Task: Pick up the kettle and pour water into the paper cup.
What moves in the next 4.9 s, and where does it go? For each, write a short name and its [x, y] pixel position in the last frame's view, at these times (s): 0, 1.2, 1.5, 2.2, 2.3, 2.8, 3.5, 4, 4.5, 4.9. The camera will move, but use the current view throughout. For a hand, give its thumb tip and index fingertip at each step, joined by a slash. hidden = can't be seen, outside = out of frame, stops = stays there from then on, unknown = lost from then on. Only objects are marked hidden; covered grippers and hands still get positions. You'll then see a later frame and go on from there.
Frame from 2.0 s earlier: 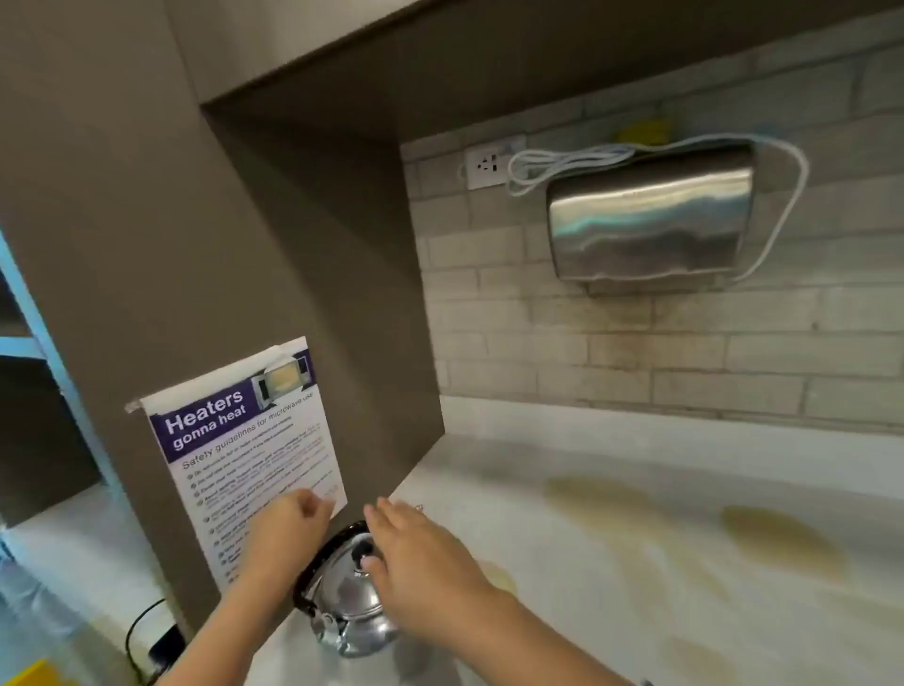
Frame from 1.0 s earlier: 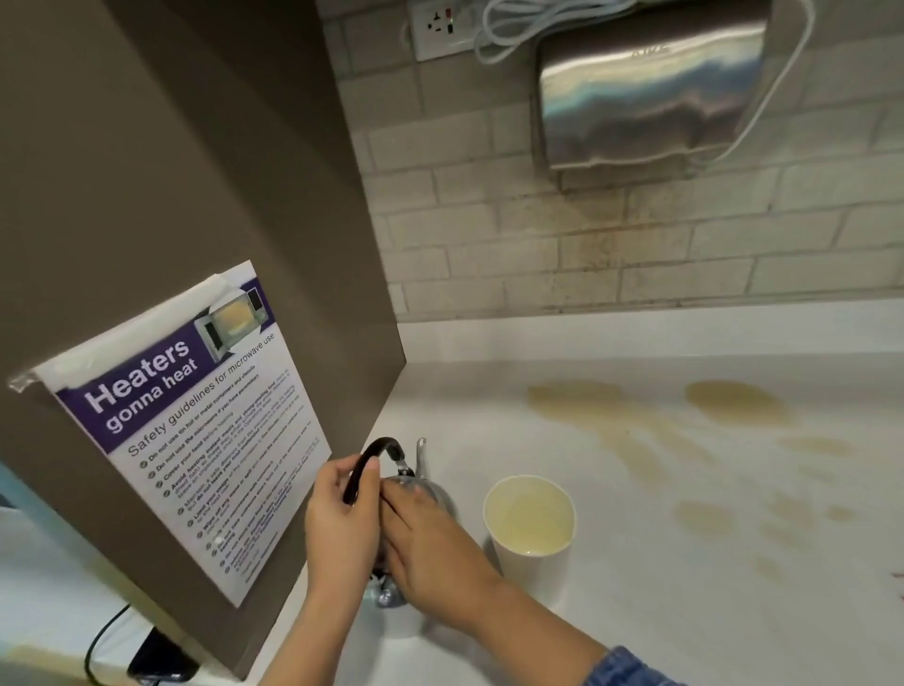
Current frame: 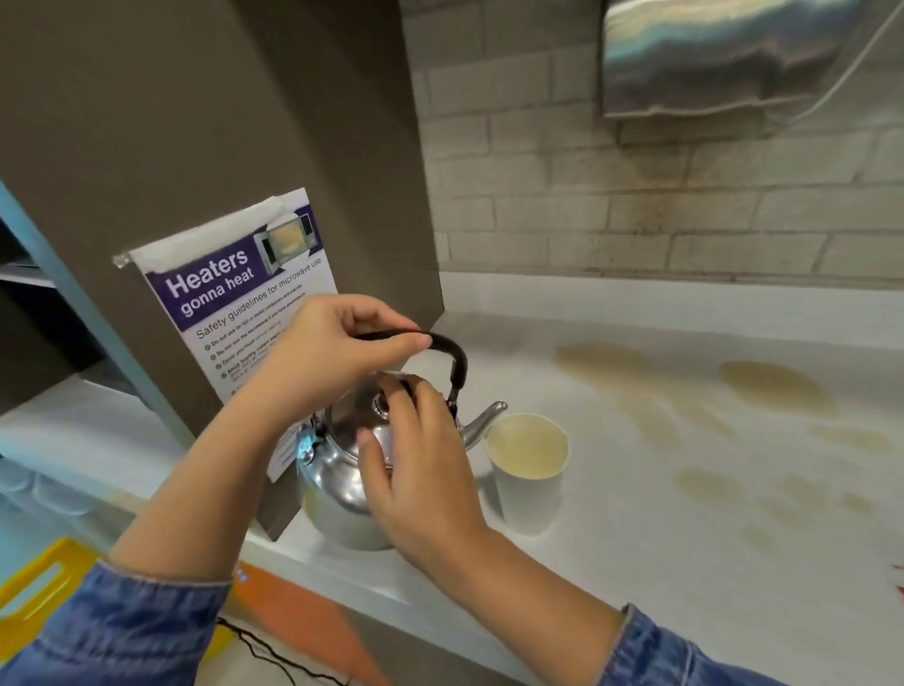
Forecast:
silver kettle with black handle: [370, 463] [358, 440] [355, 432] [353, 429] [354, 428] [358, 423] [361, 417] [363, 417] [356, 447] [367, 474]
left hand: [430, 339]/[422, 334] [486, 331]/[467, 331] [488, 327]/[469, 326] [496, 331]/[472, 331] [498, 331]/[473, 330] [505, 331]/[478, 328] [517, 331]/[489, 326] [515, 324]/[489, 320] [466, 321]/[446, 325] [389, 345]/[386, 346]
right hand: [363, 427]/[374, 382] [380, 401]/[393, 347] [378, 393]/[394, 340] [382, 387]/[399, 336] [385, 384]/[403, 332] [386, 386]/[409, 328] [398, 374]/[423, 319] [397, 371]/[422, 314] [369, 410]/[376, 350] [358, 445]/[355, 391]

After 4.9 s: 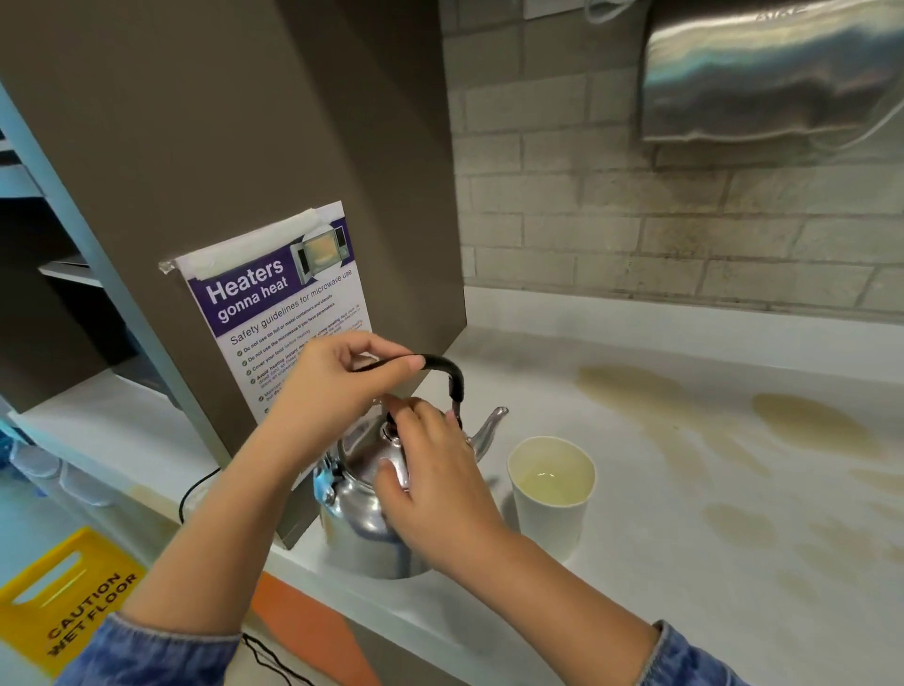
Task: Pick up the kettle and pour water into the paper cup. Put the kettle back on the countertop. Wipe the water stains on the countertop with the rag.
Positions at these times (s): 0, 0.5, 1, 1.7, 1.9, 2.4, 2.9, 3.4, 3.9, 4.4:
silver kettle with black handle: [388, 488] [417, 482] [413, 478] stops
red rag: hidden hidden hidden outside outside outside outside outside [749, 437] [780, 444]
left hand: [418, 360]/[415, 361] [403, 390]/[401, 395] [376, 396]/[380, 426] [374, 410]/[366, 433] [407, 371]/[398, 350] [723, 450]/[696, 421] [766, 569]/[654, 485] [704, 482]/[609, 430] [689, 484]/[603, 426] [671, 494]/[585, 426]
right hand: [382, 459]/[381, 404] [400, 460]/[397, 432] [401, 458]/[398, 428] [401, 443]/[414, 401] [437, 388]/[440, 344] [783, 462]/[795, 425] outside outside [745, 411]/[757, 385] [767, 410]/[777, 385]

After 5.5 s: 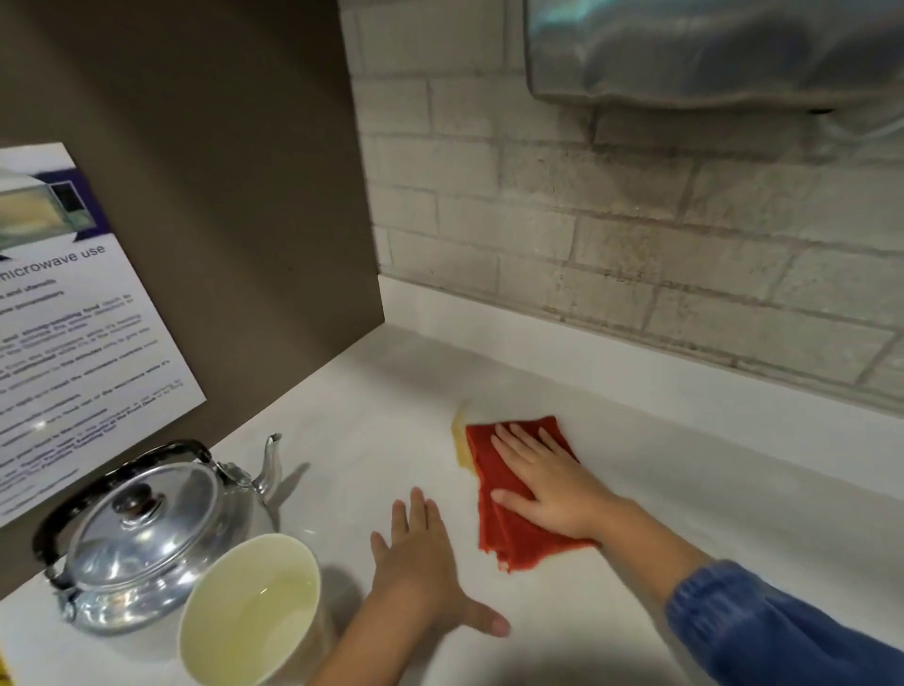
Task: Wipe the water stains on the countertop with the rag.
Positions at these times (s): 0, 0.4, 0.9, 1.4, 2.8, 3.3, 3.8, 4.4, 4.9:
red rag: [528, 491] [525, 428] [601, 512] [477, 528] [554, 583] [479, 654] outside outside outside
left hand: [504, 633]/[418, 493] [504, 629]/[408, 496] [508, 633]/[404, 501] [512, 606]/[416, 484] [671, 643]/[599, 543] outside/[535, 600] outside outside outside
right hand: [493, 494]/[495, 430] [490, 426]/[506, 382] [567, 517]/[551, 448] [478, 553]/[474, 476] outside outside outside outside outside

